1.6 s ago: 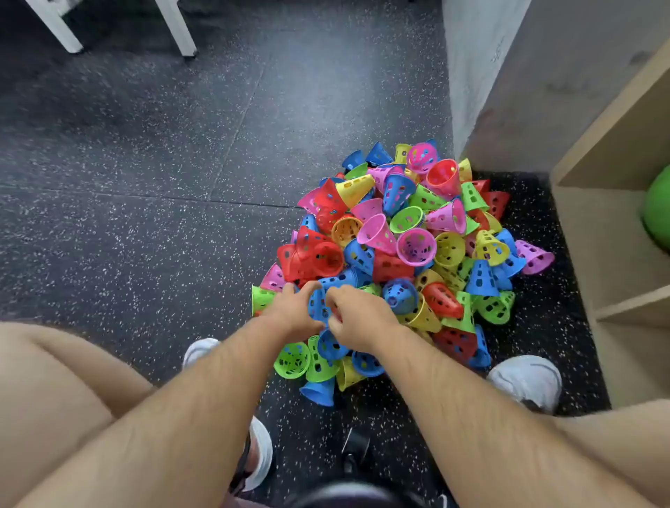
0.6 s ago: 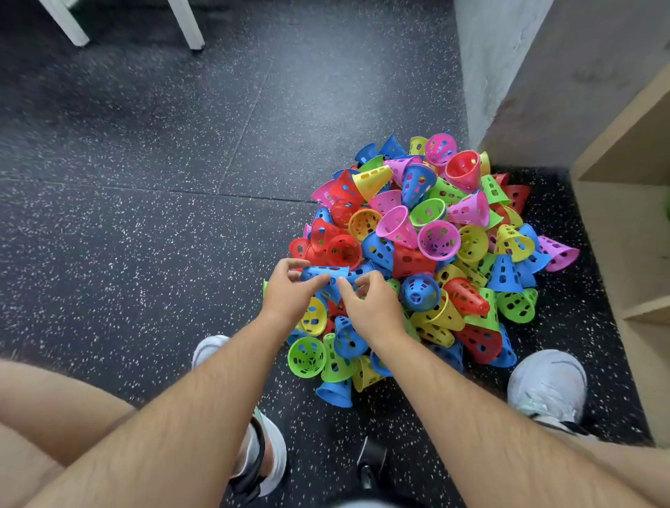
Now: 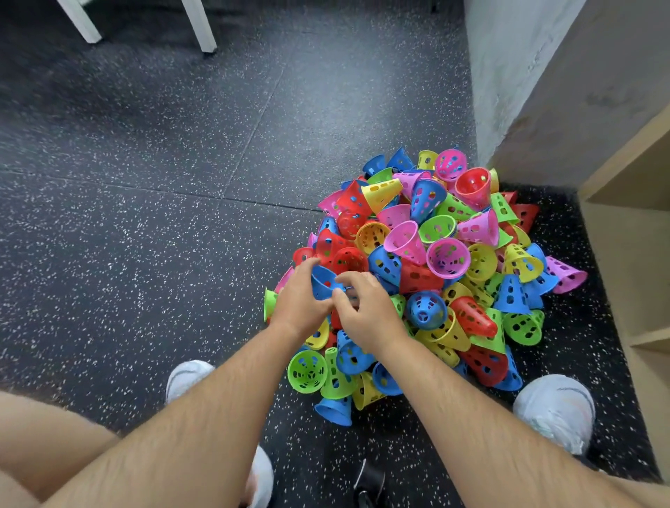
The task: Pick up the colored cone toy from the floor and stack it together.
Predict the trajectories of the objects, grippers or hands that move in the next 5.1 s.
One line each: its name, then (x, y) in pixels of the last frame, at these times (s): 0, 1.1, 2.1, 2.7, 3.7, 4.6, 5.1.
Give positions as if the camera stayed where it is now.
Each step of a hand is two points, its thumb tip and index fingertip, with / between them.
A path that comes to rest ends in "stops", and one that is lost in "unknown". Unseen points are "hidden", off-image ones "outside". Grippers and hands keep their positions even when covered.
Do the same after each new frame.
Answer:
blue cone, base of nested stack: (323, 283) (299, 283) (294, 273) (309, 266) (365, 263) (391, 273) (397, 275)
blue perforated cone: (335, 285) (301, 281) hidden hidden hidden hidden hidden
red perforated cone: (350, 261) (350, 261) (305, 268) (315, 266) hidden hidden hidden
red perforated cone: (331, 244) (331, 244) (321, 247) (335, 234) (365, 256) hidden hidden
pink perforated cone: (405, 242) (405, 242) (405, 242) (405, 242) (406, 238) (394, 266) (400, 270)
left hand: (336, 297)/(318, 259) (312, 300)/(293, 266) (326, 280)/(298, 256) (338, 278)/(312, 248) (396, 278)/(365, 238) (417, 296)/(394, 255) (425, 294)/(401, 256)
right hand: (335, 290)/(332, 283) (339, 264)/(344, 270) (325, 267)/(311, 240) (346, 239)/(341, 236) (418, 251)/(411, 242) (458, 283)/(447, 266) (467, 261)/(460, 259)

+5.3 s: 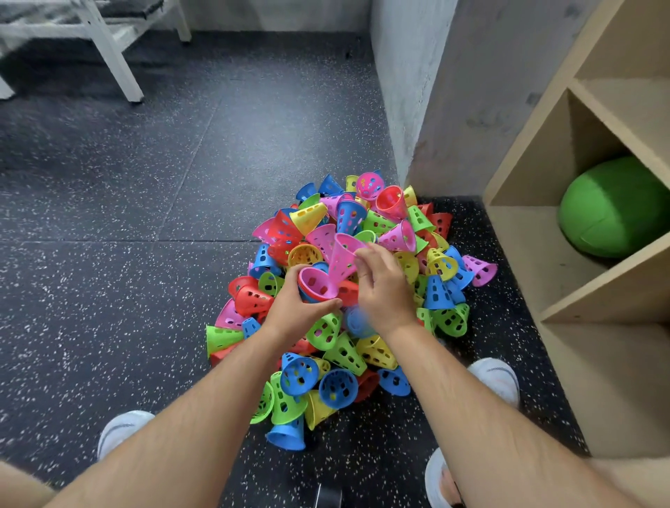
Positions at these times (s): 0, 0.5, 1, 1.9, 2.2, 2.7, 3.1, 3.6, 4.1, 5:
blue cone, base of nested stack: (315, 289) (303, 295) (298, 303) (289, 295) (288, 292) (287, 293) (280, 278) (281, 275) (279, 259) (270, 276)
pink perforated cone: (343, 259) (306, 289) (301, 297) hidden hidden hidden hidden hidden hidden hidden
red perforated cone: (349, 293) (336, 290) (343, 290) (294, 291) (294, 289) (293, 288) hidden hidden hidden hidden
blue perforated cone: (320, 278) (320, 278) (320, 278) (317, 277) (315, 281) (307, 260) (285, 272) (286, 270) (283, 249) hidden
orange-yellow perforated cone: (305, 257) (305, 257) (305, 257) (305, 257) (305, 257) (305, 257) (305, 257) (297, 253) (304, 215) (273, 267)
left hand: (341, 305)/(316, 272) (328, 309)/(303, 279) (322, 316)/(298, 285) (310, 308)/(287, 282) (309, 303)/(286, 279) (310, 304)/(286, 279) (304, 292)/(283, 271) (303, 287)/(281, 263) (300, 280)/(280, 257) (297, 291)/(269, 261)
right hand: (358, 260)/(353, 259) (338, 285)/(327, 267) (342, 289)/(337, 283) (316, 275)/(312, 262) (313, 277)/(314, 264) (318, 248)/(315, 252) (295, 258)/(292, 259) (306, 253)/(298, 247) (281, 222)/(304, 215) (264, 247)/(271, 256)

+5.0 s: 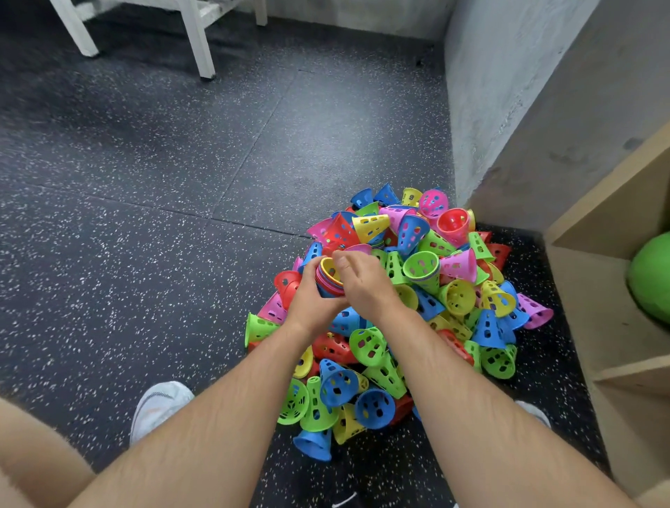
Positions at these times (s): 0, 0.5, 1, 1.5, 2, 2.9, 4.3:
blue cone, base of nested stack: (329, 281) (327, 275) (325, 284) (318, 305) (319, 316) (316, 315) (324, 329)
pink perforated cone: (359, 249) (352, 260) (349, 259) (323, 302) (325, 311) (321, 312) hidden
blue perforated cone: (347, 320) (347, 320) (347, 320) (347, 318) (349, 321) (340, 289) (330, 319)
green perforated cone: (367, 346) (367, 346) (367, 346) (367, 346) (367, 346) (367, 346) (356, 309)
left hand: (354, 302)/(329, 265) (349, 291)/(324, 258) (343, 305)/(326, 272) (334, 329)/(322, 293) (337, 339)/(323, 302) (335, 339)/(320, 301) (339, 359)/(327, 314)
right hand: (334, 253)/(333, 260) (356, 259)/(355, 246) (365, 265)/(365, 264) (355, 319)/(351, 308) (352, 317)/(367, 315) (357, 299)/(354, 295) (346, 305)/(374, 283)

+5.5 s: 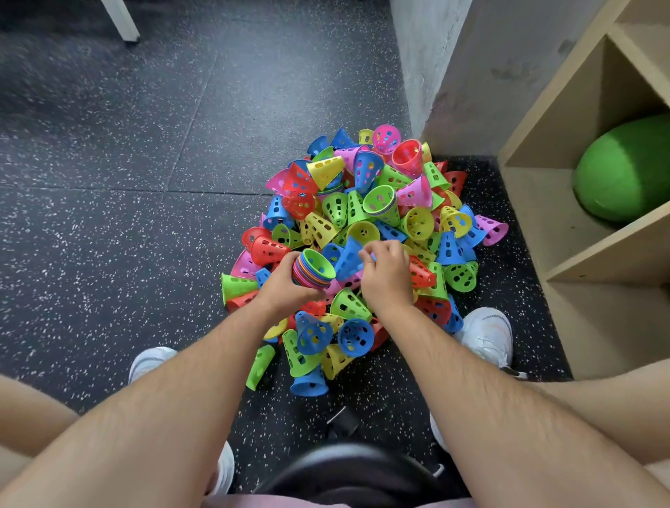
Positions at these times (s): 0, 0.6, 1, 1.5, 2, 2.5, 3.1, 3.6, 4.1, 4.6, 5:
blue cone, base of nested stack: (310, 271) (255, 272) (215, 302) (209, 297) (215, 306) (208, 336) (208, 328) (225, 321) (228, 316) (239, 307) (256, 307)
blue perforated cone: (350, 259) (258, 265) (218, 294) (209, 288) hidden hidden hidden hidden hidden hidden hidden
yellow perforated cone: (276, 328) (276, 328) (241, 328) (258, 301) (223, 296) (217, 327) (216, 319) hidden hidden hidden hidden
green perforated cone: (261, 366) (261, 366) (261, 366) (261, 366) (261, 366) (255, 366) (245, 286) (240, 312) (240, 308) (247, 301) (267, 301)
blue perforated cone: hidden hidden hidden (256, 330) (256, 330) (256, 330) (256, 330) (254, 330) (266, 302) (287, 275) (264, 283)
left hand: (326, 296)/(310, 258) (274, 295)/(255, 265) (239, 321)/(213, 297) (232, 315)/(205, 295) (234, 329)/(213, 298) (219, 362)/(202, 331) (223, 352)/(202, 324) (240, 345)/(218, 318) (244, 337)/(220, 315) (256, 329)/(231, 307) (273, 330)/(251, 301)
right hand: (366, 251)/(363, 255) (277, 264)/(278, 261) (233, 332)/(242, 321) (275, 289)/(259, 281) (230, 291)/(229, 282) (249, 362)/(232, 364) (243, 285)/(242, 283) (251, 321)/(252, 322) (255, 317)/(270, 290) (274, 278)/(299, 262) (263, 286)/(276, 268)

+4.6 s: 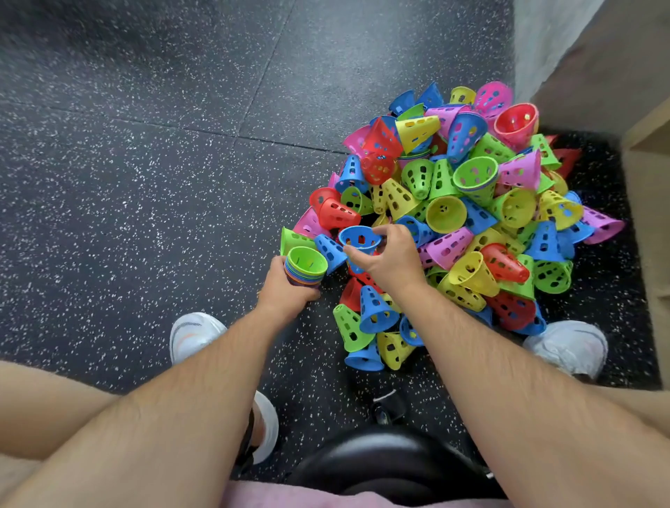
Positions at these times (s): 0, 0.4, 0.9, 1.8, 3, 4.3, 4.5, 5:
blue cone, base of nested stack: (304, 269) (322, 272) (329, 286) (321, 289) (273, 298) (316, 314) (325, 313) (331, 308)
green perforated cone: (307, 262) (326, 267) hidden hidden hidden hidden hidden hidden
blue perforated cone: (359, 244) (336, 250) (334, 279) hidden hidden hidden hidden hidden
blue perforated cone: (376, 310) (376, 310) (374, 313) (331, 281) (279, 290) hidden hidden hidden
green perforated cone: (352, 329) (352, 329) (352, 329) (352, 329) (352, 329) (323, 306) (332, 304) (336, 300)
blue perforated cone: (365, 358) (365, 358) (365, 358) (365, 358) (365, 358) (365, 358) (362, 359) (389, 286)
left hand: (318, 294)/(296, 268) (336, 298)/(317, 265) (338, 314)/(324, 277) (325, 322)/(316, 282) (281, 327)/(264, 294) (316, 345)/(312, 305) (323, 344)/(321, 304) (331, 341)/(325, 299)
right hand: (347, 246)/(374, 232) (337, 252)/(349, 235) (380, 331)/(384, 334) (321, 293)/(333, 268) (310, 336)/(322, 322) (360, 358)/(366, 357) (372, 389)/(376, 389) (372, 294)/(396, 277)

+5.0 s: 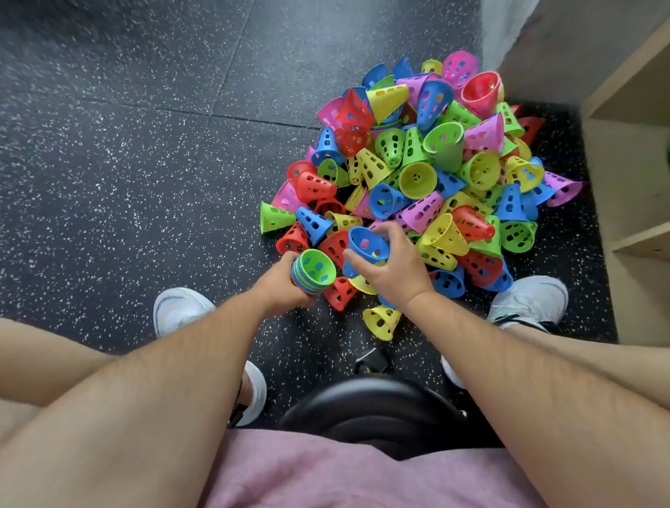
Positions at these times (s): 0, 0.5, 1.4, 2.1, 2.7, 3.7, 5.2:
blue cone, base of nested stack: (311, 273) (309, 277) (303, 275) (318, 284) (304, 276) (345, 275) (348, 277)
blue perforated cone: (365, 248) (313, 271) (307, 268) hidden hidden hidden hidden
red perforated cone: (339, 293) (336, 295) (335, 238) (324, 275) (311, 266) hidden hidden
yellow perforated cone: (363, 283) (363, 283) (363, 283) (354, 299) (359, 266) (357, 267) hidden
blue perforated cone: (389, 301) (389, 301) (389, 301) (389, 301) (389, 301) (397, 292) (359, 268)
green perforated cone: (389, 252) (389, 252) (389, 252) (389, 252) (389, 252) (389, 252) (382, 279)
left hand: (312, 304)/(305, 265) (314, 308)/(305, 271) (307, 305)/(296, 270) (317, 314)/(311, 278) (310, 310)/(297, 273) (345, 308)/(339, 267) (345, 311)/(339, 274)
right hand: (348, 252)/(371, 236) (337, 285)/(335, 274) (353, 242)/(351, 239) (345, 299)/(351, 280) (358, 270)/(361, 237) (393, 279)/(393, 259) (388, 284)/(378, 264)

